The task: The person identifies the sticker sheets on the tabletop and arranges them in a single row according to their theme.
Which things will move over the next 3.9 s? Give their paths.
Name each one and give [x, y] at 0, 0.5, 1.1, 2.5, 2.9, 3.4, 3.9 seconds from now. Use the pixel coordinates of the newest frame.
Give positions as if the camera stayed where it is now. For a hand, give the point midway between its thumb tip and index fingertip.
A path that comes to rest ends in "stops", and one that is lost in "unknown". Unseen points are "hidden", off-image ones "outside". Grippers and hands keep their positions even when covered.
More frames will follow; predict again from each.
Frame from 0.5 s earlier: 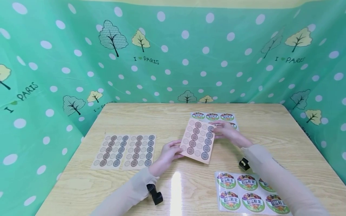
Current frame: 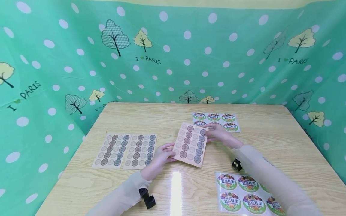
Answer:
brown sheet of small round stickers: [190, 145] [183, 146] [176, 147] [169, 150] stops
left hand: [173, 150] [166, 153] [159, 154] [154, 157] stops
right hand: [202, 131] [194, 131] [186, 132] [177, 135] stops

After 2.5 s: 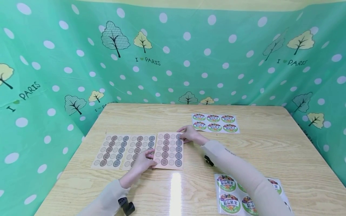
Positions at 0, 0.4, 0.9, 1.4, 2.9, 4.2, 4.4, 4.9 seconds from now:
left hand: [153, 158] [153, 159] [153, 160] [153, 160] [165, 154] [193, 157] [198, 159] [207, 165]
right hand: [176, 136] [176, 136] [176, 137] [176, 137] [193, 139] [232, 155] [237, 158] [249, 165]

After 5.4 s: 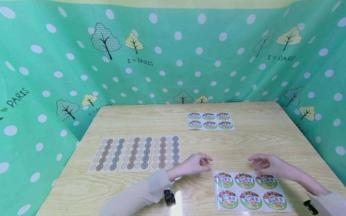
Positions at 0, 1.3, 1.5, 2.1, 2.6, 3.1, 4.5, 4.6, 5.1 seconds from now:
white sheet of six fruit stickers: [249, 191] [249, 191] [249, 191] [249, 191] [249, 191] [248, 192] [244, 184] [243, 184] [236, 177]
left hand: [211, 167] [219, 175] [219, 175] [219, 178] [218, 180] [217, 180] [215, 171] [214, 170] [208, 164]
right hand: [251, 167] [262, 178] [263, 179] [263, 181] [263, 182] [264, 183] [258, 169] [257, 168] [251, 160]

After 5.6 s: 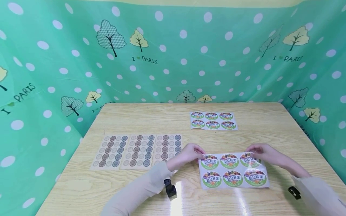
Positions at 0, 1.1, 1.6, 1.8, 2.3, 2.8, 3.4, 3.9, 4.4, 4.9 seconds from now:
white sheet of six fruit stickers: [232, 170] [217, 159] [213, 156] stops
left hand: [204, 158] [192, 146] [188, 143] [188, 142] [188, 141] [188, 142] [187, 143] [187, 143] [186, 141] [185, 135]
right hand: [247, 155] [233, 146] [229, 143] [228, 143] [227, 141] [226, 142] [226, 142] [226, 143] [226, 142] [229, 137]

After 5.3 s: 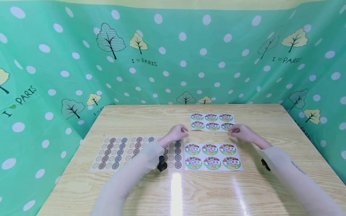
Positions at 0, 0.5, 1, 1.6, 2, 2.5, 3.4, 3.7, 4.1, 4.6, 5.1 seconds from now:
left hand: [186, 134] [189, 129] [189, 126] [189, 122] [188, 122] [190, 122] [193, 122] [194, 125] [195, 123] stops
right hand: [229, 134] [231, 127] [230, 119] [230, 116] [230, 115] [228, 116] [228, 118] [228, 118] [228, 118] [229, 118] [232, 117]

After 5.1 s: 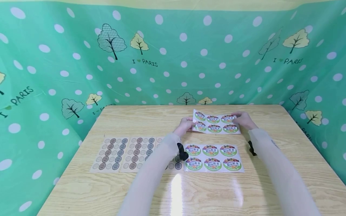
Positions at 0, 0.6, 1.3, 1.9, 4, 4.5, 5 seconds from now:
white sheet of six fruit stickers: [215, 124] [217, 124] [223, 126] [232, 130] [270, 150] [274, 154] [274, 157]
left hand: [194, 122] [196, 124] [201, 127] [209, 133] [246, 154] [250, 159] [250, 161]
right hand: [232, 118] [237, 116] [245, 117] [257, 120] unknown

